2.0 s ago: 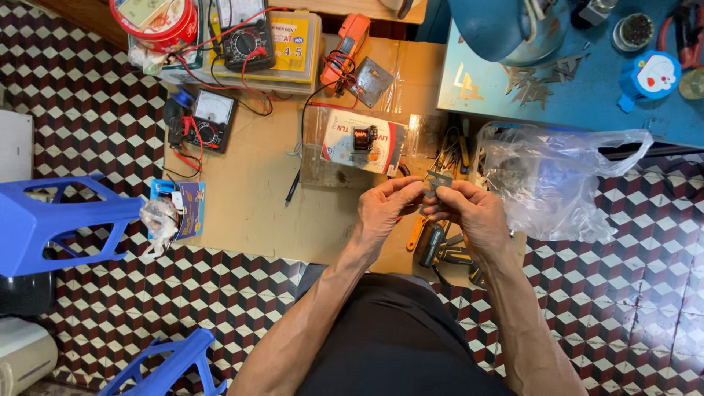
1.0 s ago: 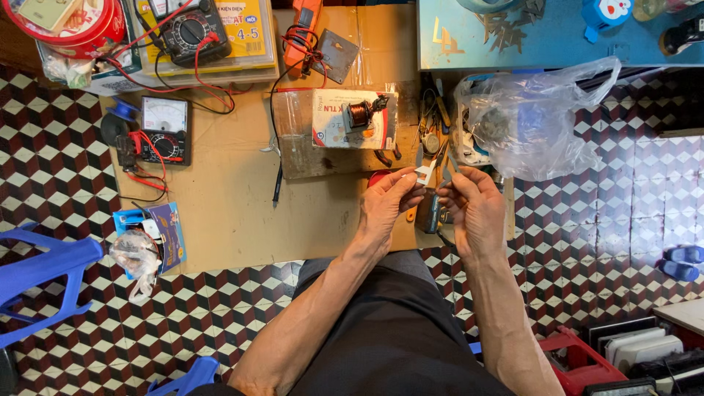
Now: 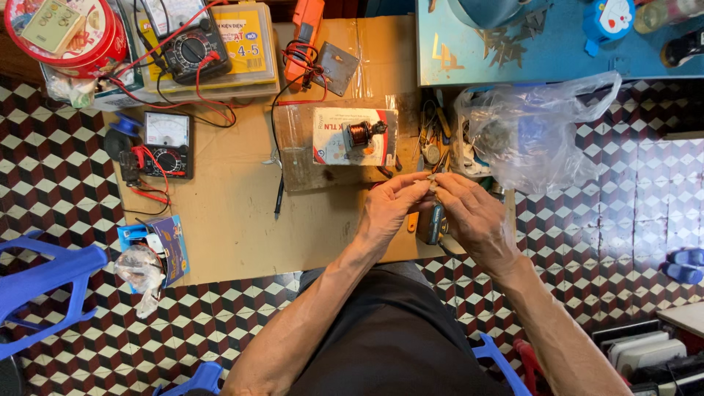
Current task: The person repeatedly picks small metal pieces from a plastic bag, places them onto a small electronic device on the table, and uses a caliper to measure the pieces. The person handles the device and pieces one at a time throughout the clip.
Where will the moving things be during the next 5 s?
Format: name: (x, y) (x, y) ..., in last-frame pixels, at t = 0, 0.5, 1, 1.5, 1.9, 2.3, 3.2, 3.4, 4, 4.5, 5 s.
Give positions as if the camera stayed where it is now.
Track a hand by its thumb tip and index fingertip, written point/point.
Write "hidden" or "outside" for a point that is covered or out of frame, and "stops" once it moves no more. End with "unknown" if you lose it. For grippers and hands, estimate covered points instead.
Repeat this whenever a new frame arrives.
F-shaped metal lamination: (430, 185) (432, 190) (436, 184) (436, 183) (436, 159) (436, 161) (433, 162) (427, 160) (430, 164) (429, 168) (437, 178)
F-shaped metal lamination: (436, 176) (438, 111) (441, 51) stops
F-shaped metal lamination: (450, 62) (450, 65) (449, 69) (453, 76) (470, 121) (461, 145) (435, 157) (428, 157) (432, 160) (431, 164) (439, 176)
left hand: (419, 186)/(426, 177) (416, 193)/(423, 188) (423, 186)/(429, 180) (421, 185)/(426, 181) (421, 167)/(428, 160) (422, 169)/(427, 162) (414, 171)/(426, 164) (410, 178)/(421, 172) (413, 182)/(424, 178) (413, 176)/(420, 167) (424, 191)/(424, 181)
right hand: (448, 202)/(438, 186) (435, 97)/(456, 56) (455, 90)/(457, 81) (461, 89)/(461, 80) (481, 127)/(480, 118) (466, 154)/(470, 144) (438, 172)/(440, 151) (427, 174)/(430, 150) (426, 177)/(430, 147) (438, 170)/(443, 150) (451, 174)/(447, 170)

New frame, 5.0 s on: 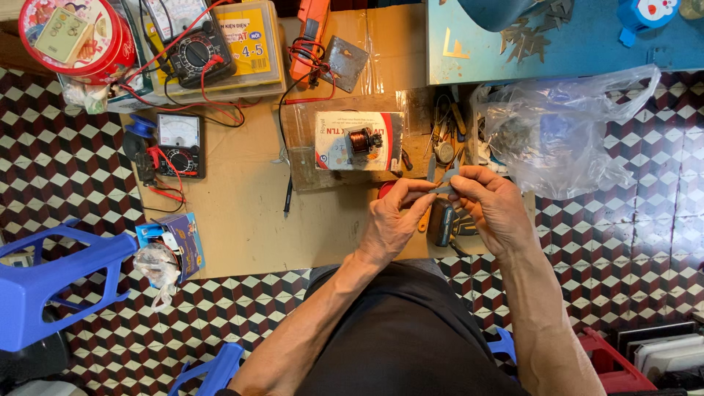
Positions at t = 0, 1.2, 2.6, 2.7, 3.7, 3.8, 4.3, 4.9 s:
F-shaped metal lamination: (445, 184) (390, 195) (363, 193) (365, 194) (347, 192) (344, 191) (341, 136) (353, 136)
F-shaped metal lamination: (448, 181) (391, 194) (365, 193) (367, 194) (348, 191) (345, 191) (342, 136) (354, 135)
left hand: (430, 198)/(431, 186) (388, 205)/(393, 187) (351, 198)/(360, 191) (354, 199)/(361, 193) (338, 197)/(346, 189) (335, 195)/(344, 189) (323, 141)/(329, 136) (337, 138)/(343, 132)
right hand: (461, 179)/(457, 173) (393, 209)/(391, 195) (373, 202)/(369, 187) (373, 200)/(369, 185) (359, 202)/(350, 187) (355, 202)/(346, 187) (395, 162)/(403, 132) (373, 163)/(383, 113)

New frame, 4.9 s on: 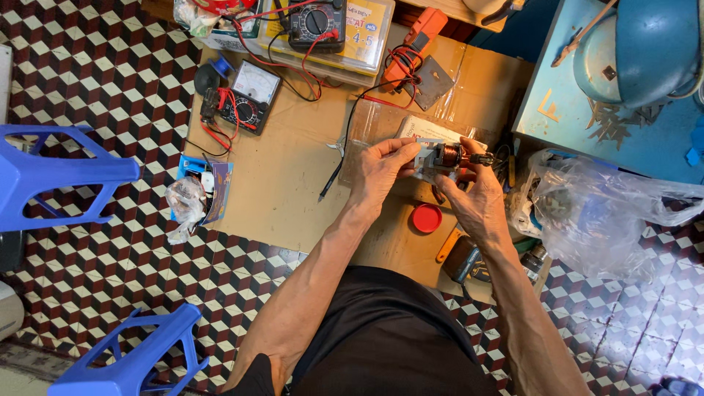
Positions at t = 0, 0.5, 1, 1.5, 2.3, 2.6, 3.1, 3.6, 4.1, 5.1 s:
F-shaped metal lamination: hidden hidden hidden hidden hidden hidden hidden (613, 126) (541, 153) (513, 182)
F-shaped metal lamination: hidden hidden hidden hidden hidden hidden hidden (615, 128) (546, 157) (549, 184)
left hand: (414, 146)/(417, 143) (424, 150)/(423, 147) (426, 148)/(427, 135) (416, 179)/(421, 141) (426, 225)/(430, 195) (456, 239)/(462, 205) (503, 229)/(510, 200) (504, 224)/(510, 196) (524, 151)/(518, 147) (505, 160)/(512, 169)
right hand: (440, 181)/(464, 140) (437, 179)/(457, 139) (436, 179)/(465, 137) (428, 184)/(449, 144) (581, 142)/(614, 124) (588, 141)/(610, 132) (603, 141)/(614, 130) (615, 136)/(621, 130) (566, 171)/(573, 162) (567, 193)/(562, 181)

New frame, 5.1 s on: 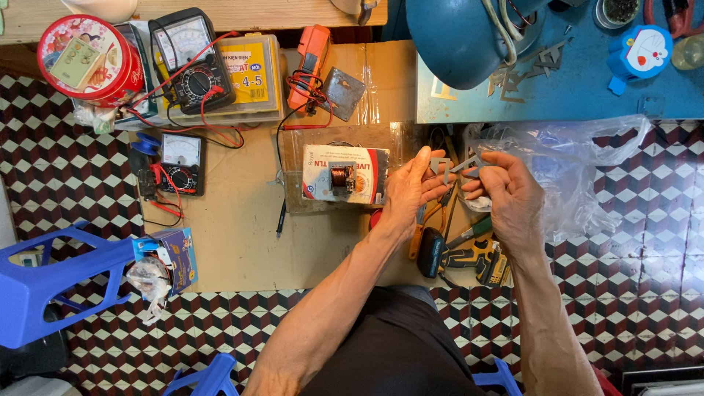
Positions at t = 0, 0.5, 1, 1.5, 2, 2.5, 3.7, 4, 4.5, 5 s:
F-shaped metal lamination: (442, 168) (447, 172) (446, 176) (445, 182) (439, 186) (442, 191) (407, 224) (389, 215) (384, 219) (383, 168)
F-shaped metal lamination: (470, 164) (488, 169) (468, 176) (448, 184) (444, 187) (444, 188) (408, 222) (389, 213) (386, 217) (385, 167)
left hand: (424, 151)/(442, 154) (437, 162)/(448, 154) (453, 196)/(447, 155) (445, 188)/(446, 165) (436, 190)/(438, 173) (433, 206)/(434, 189) (397, 240)/(393, 219) (377, 234)/(373, 212) (370, 239)/(366, 220) (343, 202)/(328, 150)
right hand: (487, 169)/(482, 156) (494, 169)/(491, 157) (464, 173)/(456, 166) (456, 198)/(458, 180) (454, 198)/(455, 189) (455, 183)/(455, 168) (423, 213)/(416, 204) (409, 205)/(398, 202) (402, 219)/(399, 220) (394, 175)/(392, 177)

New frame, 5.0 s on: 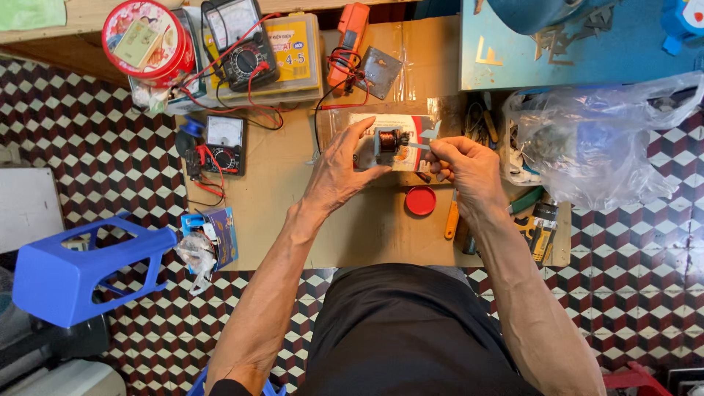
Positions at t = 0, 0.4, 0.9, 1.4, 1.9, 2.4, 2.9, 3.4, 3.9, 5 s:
F-shaped metal lamination: (426, 137) (412, 140) (399, 153) (396, 152) (388, 153) (387, 150) (392, 150) hidden hidden hidden
F-shaped metal lamination: (428, 136) (414, 139) (400, 153) (397, 152) (389, 153) (388, 150) (393, 151) hidden hidden hidden
left hand: (387, 170)/(373, 117) (372, 163)/(377, 122) (371, 167)/(377, 123) (374, 163)/(376, 125) (368, 166)/(370, 127) (367, 165)/(368, 130) (370, 173)/(370, 127) (367, 170)/(374, 131) (369, 165)/(375, 131) (386, 206)/(350, 162)
right hand: (437, 143)/(435, 146) (424, 143)/(421, 150) (411, 151)/(409, 156) (406, 151)/(406, 158) (403, 152)/(402, 156) (397, 154)/(396, 161) (403, 156)/(401, 151) (390, 182)/(403, 146) (416, 164)/(421, 136) (552, 66)/(551, 70)

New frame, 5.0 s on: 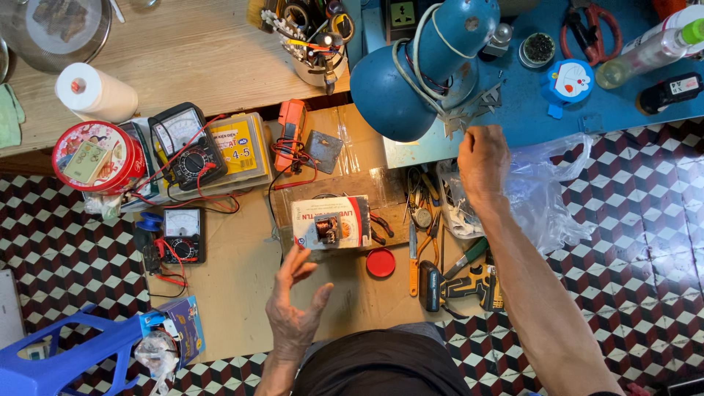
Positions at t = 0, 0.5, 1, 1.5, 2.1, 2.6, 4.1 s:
dark F-shaped metal lamination: hidden hidden (502, 104) (474, 146) (412, 255) stops
dark F-shaped metal lamination: hidden hidden (504, 104) (476, 145) (415, 254) (417, 242) (430, 249)
left hand: (334, 287)/(295, 248) (390, 307)/(367, 262) (431, 307)/(413, 254) (433, 269)/(428, 241) (405, 267)/(406, 253) (395, 255)/(405, 247) (405, 270)/(407, 259)
right hand: (469, 133)/(468, 135) (484, 109)/(503, 83) (497, 113)/(507, 97) (487, 142)/(487, 139) (417, 262)/(416, 247) (430, 254)/(428, 251) (439, 262)/(442, 263)

